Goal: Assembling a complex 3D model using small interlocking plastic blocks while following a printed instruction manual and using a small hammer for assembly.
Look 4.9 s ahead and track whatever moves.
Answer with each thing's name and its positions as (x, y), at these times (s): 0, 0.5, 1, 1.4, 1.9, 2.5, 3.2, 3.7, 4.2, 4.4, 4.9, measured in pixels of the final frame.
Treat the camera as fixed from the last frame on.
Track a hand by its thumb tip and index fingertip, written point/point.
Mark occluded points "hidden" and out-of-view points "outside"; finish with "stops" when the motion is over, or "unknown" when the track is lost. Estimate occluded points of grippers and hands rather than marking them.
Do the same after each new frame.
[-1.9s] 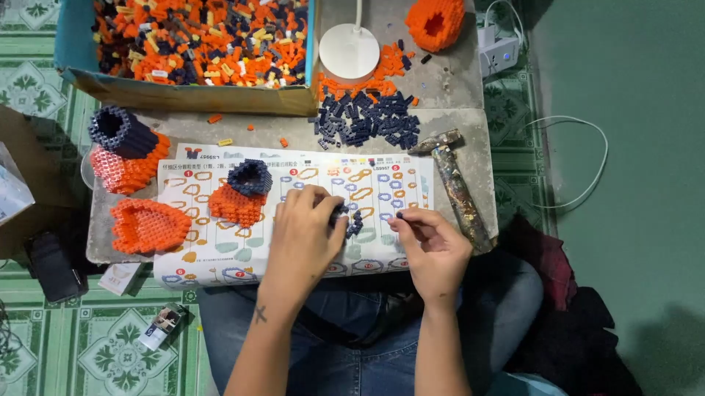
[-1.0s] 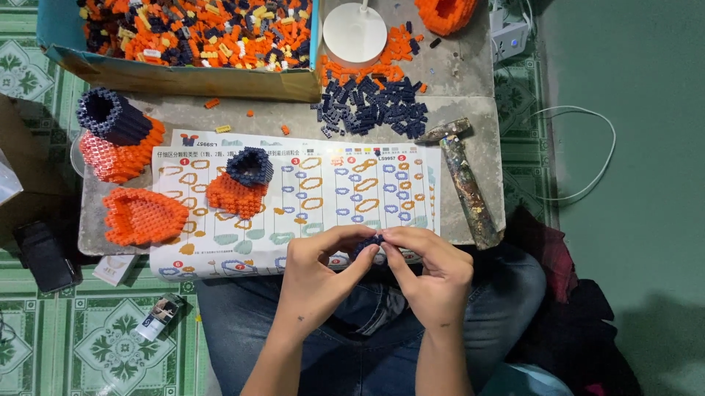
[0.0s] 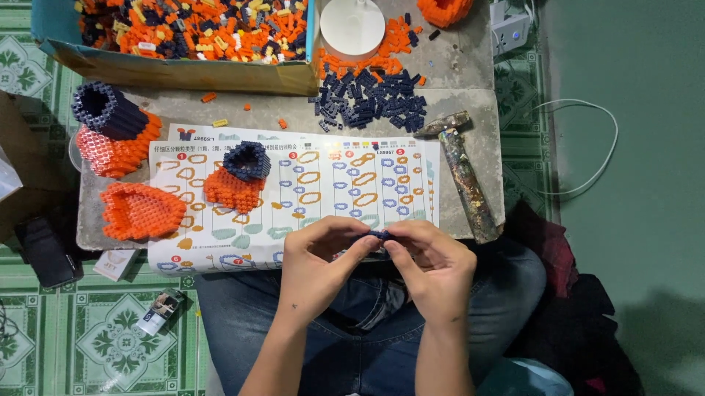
navy block ring: (374, 236) (373, 245) (367, 258) (368, 292) (363, 287) (326, 242) (294, 227) (286, 221) (282, 221) (281, 220) (287, 219)
left hand: (374, 247)/(369, 230) (373, 254)/(369, 236) (376, 269)/(374, 251) (368, 301)/(369, 284) (365, 294)/(367, 281) (319, 247)/(313, 220) (290, 235)/(281, 215) (290, 238)/(272, 211) (288, 239)/(268, 211) (285, 237)/(267, 209) (291, 240)/(278, 202)
right hand: (389, 249)/(393, 231) (383, 254)/(392, 240) (380, 271)/(388, 261) (377, 303)/(382, 295) (379, 299)/(381, 290) (379, 168)/(376, 154) (344, 130)/(342, 126) (332, 117)/(326, 105) (344, 113)/(334, 101) (341, 117)/(332, 102) (338, 111)/(334, 108)

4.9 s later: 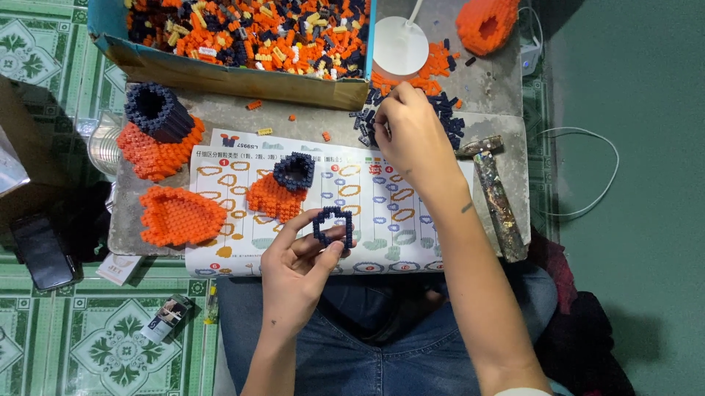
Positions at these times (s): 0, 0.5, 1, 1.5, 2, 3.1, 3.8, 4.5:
navy block ring: (333, 229) (359, 236) (388, 218) (401, 232) (403, 241) (403, 252) (387, 278) (413, 269)
tiny navy brick: (384, 129) (463, 240) (452, 286) (432, 278) (419, 259) (412, 260) hidden hidden
left hand: (338, 251)/(323, 211) (370, 259)/(358, 221) (393, 236)/(396, 207) (402, 251)/(407, 215) (404, 260)/(409, 225) (404, 266)/(406, 239) (391, 290)/(396, 272) (400, 278)/(405, 232)
right hand: (385, 126)/(382, 123) (463, 240)/(472, 232) (453, 294)/(456, 280) (433, 285)/(437, 271) (424, 268)/(427, 253) (416, 273)/(422, 257) (395, 292)/(400, 281) (411, 292)/(425, 259)

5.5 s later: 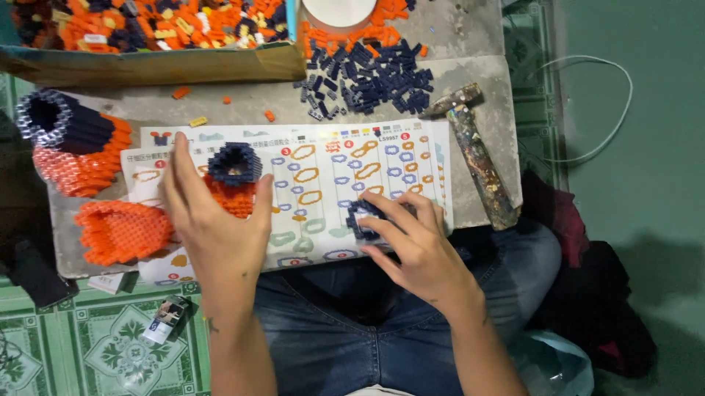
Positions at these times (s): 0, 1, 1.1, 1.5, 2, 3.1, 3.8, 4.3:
navy block ring: (367, 220) (342, 211) (341, 210) (343, 208) (343, 208) (335, 203) (301, 177) (302, 178)
small orange and navy block assembly: (231, 181) (319, 209) (318, 209) (320, 206) (321, 207) (314, 199) (283, 183) (284, 183)
left hand: (266, 182)/(181, 138) (328, 243)/(324, 187) (331, 244)/(324, 189) (332, 237)/(326, 199) (332, 235)/(326, 198) (327, 230)/(317, 196) (304, 203)/(278, 174) (306, 206)/(286, 176)
right hand: (366, 249)/(363, 224) (350, 244)/(340, 199) (351, 243)/(338, 198) (355, 240)/(343, 194) (361, 232)/(349, 195) (433, 223)/(428, 208) (430, 233)/(425, 217) (430, 233)/(425, 217)

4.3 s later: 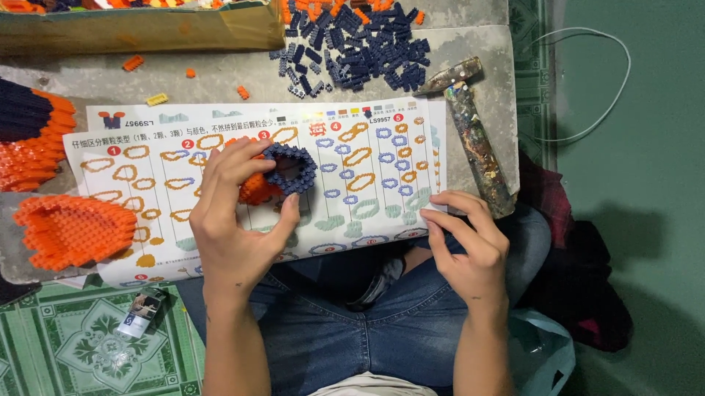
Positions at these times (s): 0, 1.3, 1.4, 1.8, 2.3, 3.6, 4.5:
navy block ring: (290, 168) (290, 169) (290, 169) (290, 168) (295, 169) (308, 187) (375, 287)
small orange and navy block assembly: (270, 173) (270, 173) (270, 173) (271, 172) (276, 173) (285, 185) (286, 182)
left hand: (295, 199)/(272, 168) (295, 200)/(270, 170) (294, 199)/(271, 169) (295, 199)/(273, 167) (301, 200)/(277, 170) (307, 221)/(283, 163) (364, 316)/(370, 258)
right hand: (429, 227)/(424, 211) (430, 227)/(427, 213) (429, 227)/(426, 213) (430, 226)/(427, 212) (431, 226)/(428, 212) (434, 232)/(432, 216) (381, 319)/(378, 282)

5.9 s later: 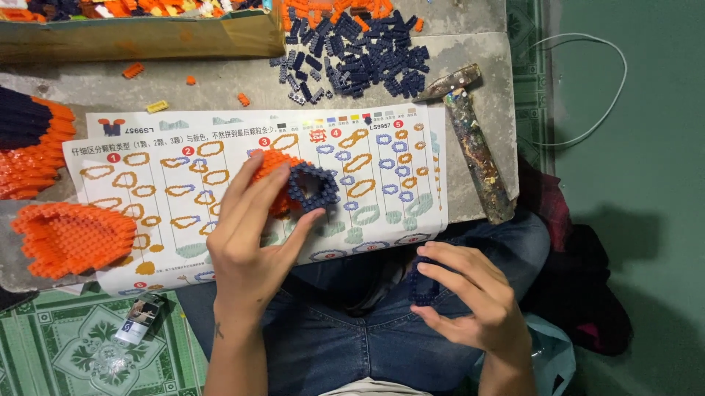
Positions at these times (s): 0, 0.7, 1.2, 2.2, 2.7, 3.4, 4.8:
navy block ring: (424, 280) (366, 223) (318, 206) (323, 207) hidden hidden hidden
small orange and navy block assembly: (292, 186) (307, 194) (295, 194) (298, 197) (323, 252) (358, 321) (358, 351)
left hand: (314, 213)/(286, 171) (316, 233)/(301, 185) (306, 240)/(297, 186) (295, 218)/(277, 171) (340, 299)/(320, 239) (366, 361)/(357, 313) (370, 393)/(342, 352)
right hand: (413, 306)/(420, 271) (356, 249)/(353, 207) (332, 238)/(301, 193) (342, 235)/(307, 195) (350, 283)/(347, 280) (369, 361)/(369, 291) outside/(383, 319)

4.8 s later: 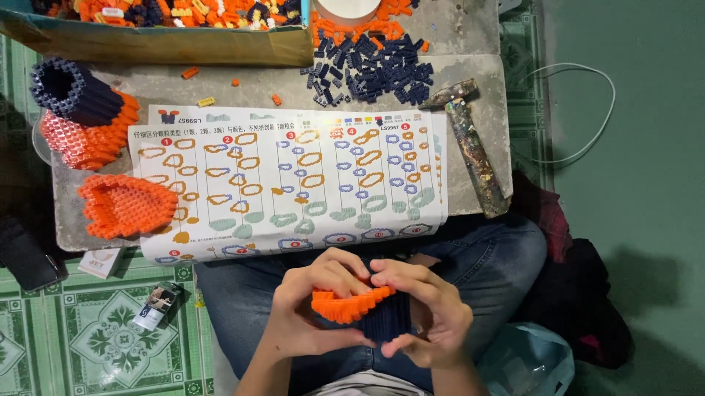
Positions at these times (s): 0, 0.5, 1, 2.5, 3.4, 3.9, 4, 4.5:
small orange and navy block assembly: (363, 309) (356, 309) (356, 266) (356, 324) (381, 332) (379, 323) (372, 317) (341, 306)
left hand: (373, 344)/(350, 301) (359, 345)/(337, 298) (358, 307)/(338, 231) (378, 363)/(377, 295) (377, 333)/(386, 295) (379, 332)/(385, 290) (372, 331)/(374, 283) (359, 319)/(346, 275)
right hand: (378, 350)/(386, 281) (375, 348)/(379, 285) (364, 343)/(394, 246) (370, 337)/(386, 289) (389, 337)/(401, 296) (383, 338)/(408, 276) (382, 342)/(406, 277) (341, 344)/(368, 283)

